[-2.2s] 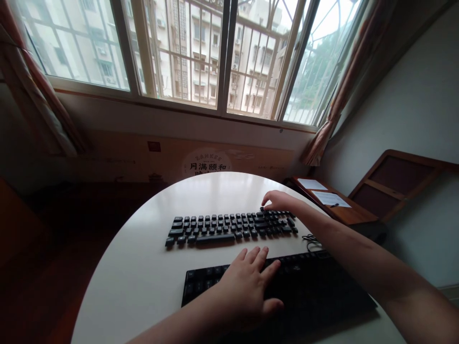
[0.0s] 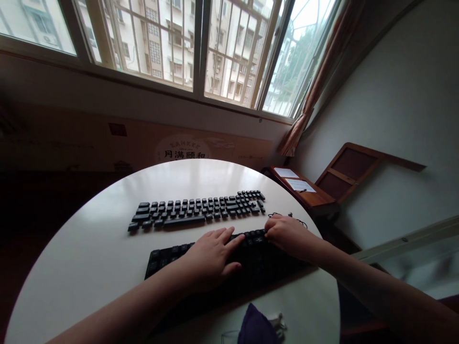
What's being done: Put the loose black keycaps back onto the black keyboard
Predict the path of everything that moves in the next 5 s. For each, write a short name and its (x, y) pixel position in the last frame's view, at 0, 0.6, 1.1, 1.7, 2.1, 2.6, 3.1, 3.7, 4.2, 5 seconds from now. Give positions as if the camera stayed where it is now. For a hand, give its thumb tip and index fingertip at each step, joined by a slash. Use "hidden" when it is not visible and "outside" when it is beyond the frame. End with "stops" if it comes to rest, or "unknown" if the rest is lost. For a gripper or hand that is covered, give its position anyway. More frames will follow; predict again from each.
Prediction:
black keycap: (244, 192) (244, 192) (244, 192) (244, 192) (236, 195) (238, 188) (273, 226) (273, 231) (272, 230) (263, 230)
right hand: (269, 238)/(270, 245) (263, 236)/(256, 216) (250, 253)/(242, 227) (240, 189)/(238, 187) (238, 194)/(236, 189) (241, 190)/(240, 189) (277, 233)/(272, 233) (278, 236)/(272, 237) (278, 238)/(271, 238) (261, 225)/(254, 223)

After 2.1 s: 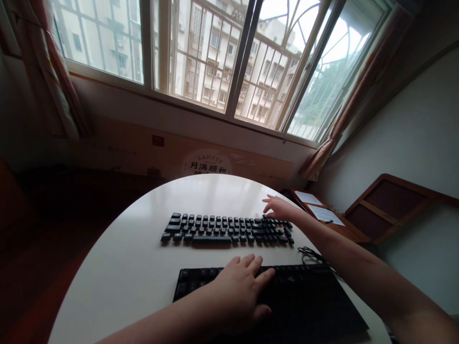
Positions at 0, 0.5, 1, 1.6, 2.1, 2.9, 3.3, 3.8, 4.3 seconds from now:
black keycap: (265, 216) (268, 209) (311, 263) (310, 268) (307, 266) (300, 265) hidden hidden hidden
right hand: (265, 215)/(263, 210) (270, 211)/(268, 210) (316, 272)/(309, 271) (316, 276)/(308, 275) (315, 279)/(307, 277) (297, 258)/(288, 253) (285, 282)/(270, 257) (277, 213)/(273, 210) (272, 217)/(270, 212)

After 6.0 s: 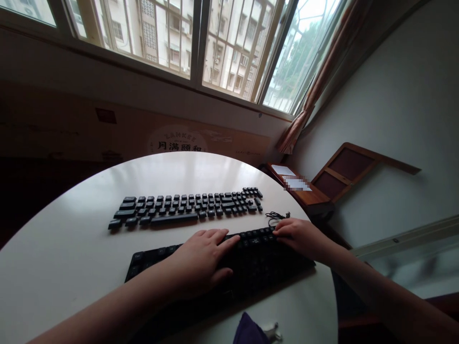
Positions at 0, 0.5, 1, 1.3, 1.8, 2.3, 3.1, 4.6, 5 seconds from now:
black keycap: (245, 189) (245, 189) (245, 189) (245, 189) (245, 189) (245, 189) (245, 189) (241, 186) (247, 171)
left hand: (229, 272)/(239, 238) (229, 271)/(238, 237) (228, 272)/(238, 237) (229, 272)/(238, 238) (227, 272)/(238, 238) (229, 270)/(238, 236) (224, 273)/(237, 237) (221, 277)/(235, 238) (220, 278)/(236, 239)
right hand: (277, 237)/(272, 239) (283, 250)/(275, 231) (280, 251)/(272, 231) (281, 262)/(273, 234) (275, 254)/(266, 234) (275, 254)/(266, 235) (264, 186)/(259, 181) (238, 185)/(239, 185) (246, 173)/(248, 175)

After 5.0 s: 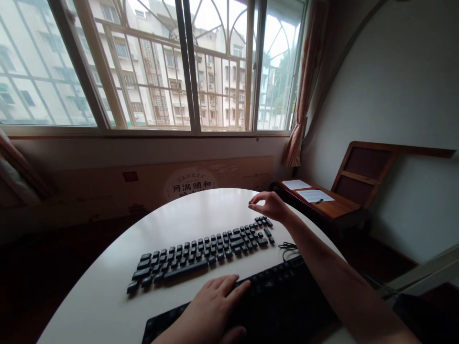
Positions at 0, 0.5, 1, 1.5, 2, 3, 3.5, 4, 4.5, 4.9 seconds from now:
black keycap: (250, 204) (264, 235) (302, 264) (300, 265) (301, 266) (298, 267) (298, 266) (299, 265) (304, 263) hidden
left hand: (238, 339)/(250, 284) (240, 335)/(251, 284) (243, 325)/(251, 281) (244, 325)/(252, 281) (244, 325)/(251, 282) (243, 329)/(252, 282) (243, 329)/(252, 282) (243, 328)/(251, 282) (242, 325)/(251, 280) (242, 331)/(251, 284)
right hand: (249, 206)/(252, 208) (265, 238)/(270, 240) (304, 269)/(300, 261) (304, 270)/(298, 264) (303, 269)/(300, 266) (302, 270)/(297, 268) (301, 271)/(298, 271) (303, 269)/(299, 271) (316, 261)/(304, 263) (307, 267)/(301, 269)

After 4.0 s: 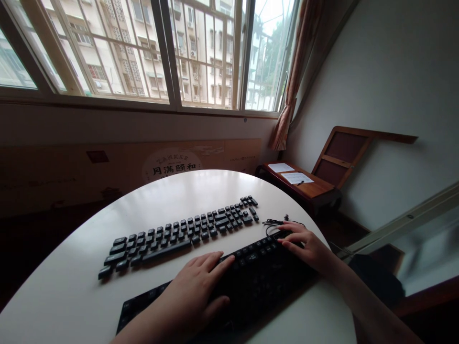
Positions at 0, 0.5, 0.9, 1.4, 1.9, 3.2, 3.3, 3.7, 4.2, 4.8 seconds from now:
black keycap: (242, 199) (242, 199) (242, 199) (242, 199) (243, 200) (285, 237) (285, 236) (283, 237) (282, 237) hidden
left hand: (224, 300)/(233, 259) (224, 298)/(233, 257) (223, 303)/(233, 260) (224, 309)/(233, 262) (229, 310)/(233, 262) (227, 299)/(235, 259) stops
right hand: (283, 243)/(279, 245) (295, 235)/(284, 237) (286, 241)/(281, 244) (251, 199)/(251, 200) (242, 199)/(242, 196) (291, 242)/(286, 241) (290, 241)/(285, 241) (289, 241)/(283, 242) (287, 243)/(280, 245) (285, 255)/(278, 250)

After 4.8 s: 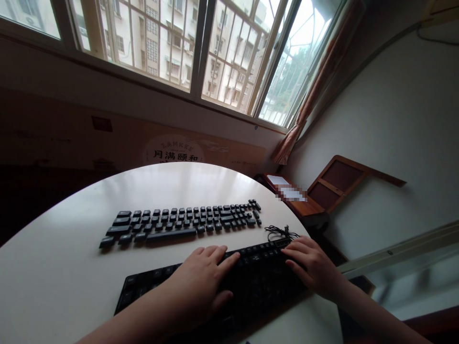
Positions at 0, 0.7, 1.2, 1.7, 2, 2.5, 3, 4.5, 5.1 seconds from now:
black keycap: (251, 202) (251, 202) (248, 201) (258, 199) (286, 234) (292, 244) (289, 244) hidden hidden
right hand: (288, 261)/(281, 255) (251, 197)/(252, 194) (248, 201)/(249, 199) (259, 201)/(259, 201) (288, 234)/(283, 234) (293, 247)/(288, 247) (293, 249)/(286, 251) (255, 201)/(259, 201) (256, 198)/(260, 197)

